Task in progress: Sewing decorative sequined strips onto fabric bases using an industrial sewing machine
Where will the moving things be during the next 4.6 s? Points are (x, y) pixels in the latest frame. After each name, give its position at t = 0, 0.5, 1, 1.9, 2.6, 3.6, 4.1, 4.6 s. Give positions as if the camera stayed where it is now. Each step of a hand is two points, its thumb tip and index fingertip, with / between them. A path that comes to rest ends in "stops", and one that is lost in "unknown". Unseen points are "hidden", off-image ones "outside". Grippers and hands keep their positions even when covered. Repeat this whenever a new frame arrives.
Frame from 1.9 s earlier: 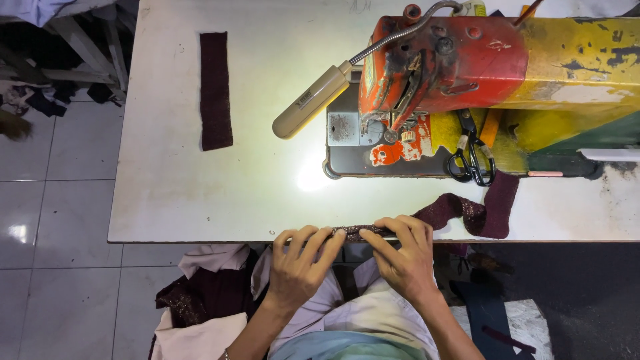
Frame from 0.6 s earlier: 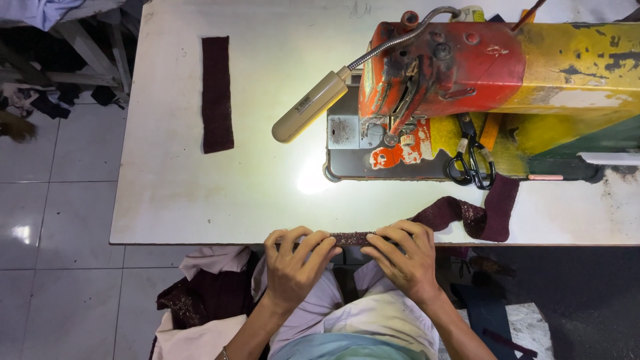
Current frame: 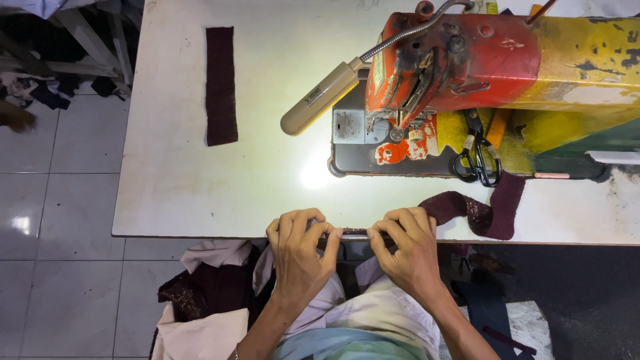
long maroon sequined fabric strip: (447, 205) (452, 209) (304, 268) (361, 162) (374, 222) (371, 226) stops
left hand: (338, 229)/(330, 236) (344, 232)/(338, 237) (285, 250)/(273, 222) (366, 148)/(363, 145) (362, 158)/(373, 131) (358, 163)/(371, 136) (352, 167)/(361, 149) (356, 160)/(361, 146)
right hand: (372, 229)/(376, 236) (368, 234)/(372, 234) (325, 300)/(324, 303) (374, 177)/(368, 166) (375, 155)/(373, 144) (372, 158)/(369, 145) (372, 158)/(370, 145) (366, 161)/(374, 141)

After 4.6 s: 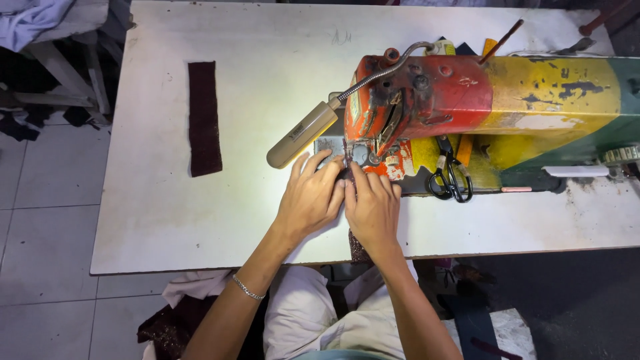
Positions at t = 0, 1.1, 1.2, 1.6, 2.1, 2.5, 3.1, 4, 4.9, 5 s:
long maroon sequined fabric strip: (357, 247) (368, 265) (363, 269) (354, 240) (349, 248) (352, 190) (354, 190) (357, 231) stops
right hand: (348, 184)/(354, 165) (361, 198)/(371, 171) (359, 204)/(366, 178) (360, 236)/(366, 208) (358, 251)/(355, 218) (357, 260)/(353, 254) (368, 184)/(349, 175) (366, 188)/(350, 190) (363, 181)/(350, 181) (363, 180)/(351, 179)

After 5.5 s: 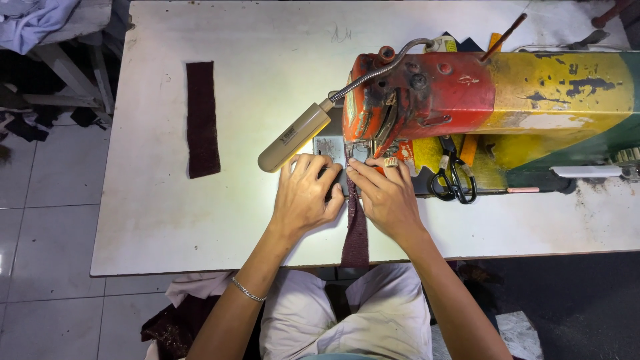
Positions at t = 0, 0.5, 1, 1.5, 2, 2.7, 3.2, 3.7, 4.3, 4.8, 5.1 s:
long maroon sequined fabric strip: (356, 232) (356, 231) (354, 253) (351, 236) (350, 186) (349, 165) (347, 164) (348, 162) (351, 244) (352, 241) (350, 190)
left hand: (338, 185)/(340, 169) (347, 216)/(343, 215) (324, 224)/(329, 227) (350, 204)/(343, 193) (352, 210)/(352, 198) (360, 205)/(347, 203) (357, 203)/(346, 204) (361, 196)/(349, 197) (361, 189)/(355, 176) (360, 185)/(354, 169) (314, 122)/(312, 130)
right hand: (364, 181)/(348, 172) (379, 196)/(374, 177) (359, 222)/(362, 199) (353, 252)/(363, 218) (353, 262)/(351, 263) (354, 259)/(348, 237) (361, 254)/(353, 239) (366, 248)/(362, 247) (367, 236)/(361, 235) (364, 227)/(355, 222) (361, 219)/(353, 197)

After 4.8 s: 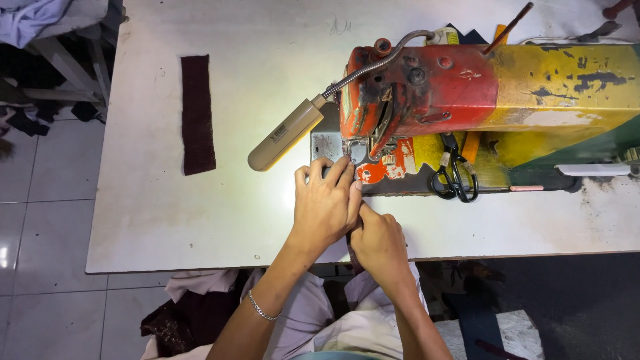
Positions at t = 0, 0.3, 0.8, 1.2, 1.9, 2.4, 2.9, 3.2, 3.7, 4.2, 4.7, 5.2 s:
long maroon sequined fabric strip: (350, 240) (349, 188) (348, 183) (348, 180) (351, 200) (352, 207) (351, 196) (351, 192) (349, 194) (350, 186) (350, 183) (350, 190)
left hand: (359, 183)/(353, 167) (313, 117)/(312, 126) (333, 130)/(329, 107) (318, 172)/(326, 178) (324, 195)/(322, 182) (350, 214)/(341, 198) (357, 221)/(350, 209) (343, 209)/(344, 202) (341, 214)/(343, 211) (349, 215)/(350, 201) (353, 220)/(351, 207) (352, 217)/(354, 206)
right hand: (363, 225)/(354, 221) (360, 218)/(352, 195) (358, 219)/(352, 195) (358, 220)/(352, 194) (354, 224)/(359, 195) (356, 254)/(366, 223) (355, 264)/(354, 229) (356, 259)/(356, 231) (355, 263)/(360, 226) (354, 270)/(355, 276) (380, 248)/(373, 232) (366, 183)/(343, 176)

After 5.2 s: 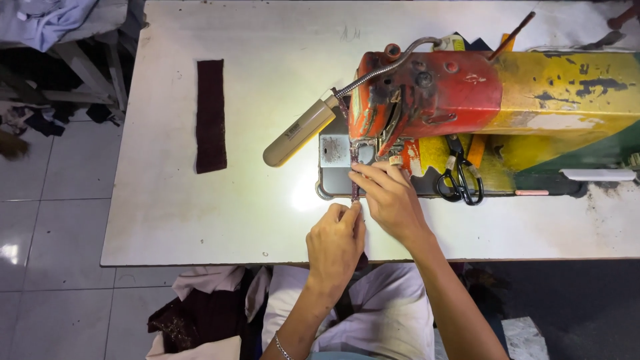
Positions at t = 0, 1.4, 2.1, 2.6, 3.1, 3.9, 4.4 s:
long maroon sequined fabric strip: (355, 190) (354, 215) (354, 214) (355, 206) (355, 202) (357, 192) (352, 189)
left hand: (357, 216)/(359, 205) (347, 192)/(357, 172) (344, 191)/(355, 171) (344, 192)/(353, 171) (342, 191)/(351, 170) (329, 186)/(332, 173) (350, 200)/(344, 189)
right hand: (371, 183)/(348, 176) (368, 196)/(352, 196) (365, 189)/(353, 189) (366, 185)/(353, 182) (368, 184)/(352, 177) (369, 193)/(369, 190) (359, 243)/(372, 211)

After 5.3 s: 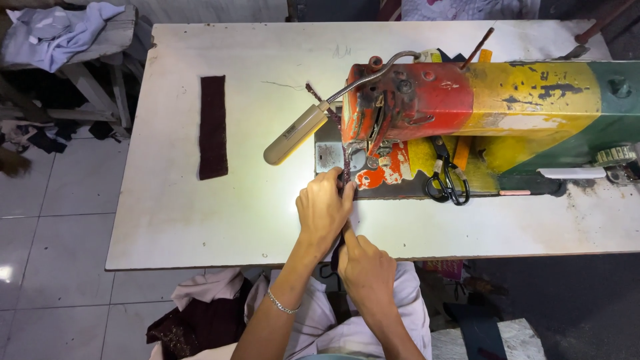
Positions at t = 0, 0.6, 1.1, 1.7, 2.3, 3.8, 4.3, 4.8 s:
long maroon sequined fabric strip: (346, 172) (349, 164) (348, 163) (348, 160) (350, 177) (348, 186) (349, 160) (346, 165)
left hand: (352, 184)/(340, 181) (352, 181)/(349, 173) (352, 182)/(348, 177) (351, 181)/(349, 175) (339, 188)/(336, 178) (352, 217)/(352, 214) (354, 216)/(354, 208) (346, 222)/(351, 204)
right hand: (352, 251)/(345, 221) (356, 251)/(352, 242) (357, 246)/(359, 250) (358, 238)/(360, 243) (357, 227)/(361, 199) (362, 188)/(343, 172) (361, 186)/(347, 171) (356, 201)/(345, 191)

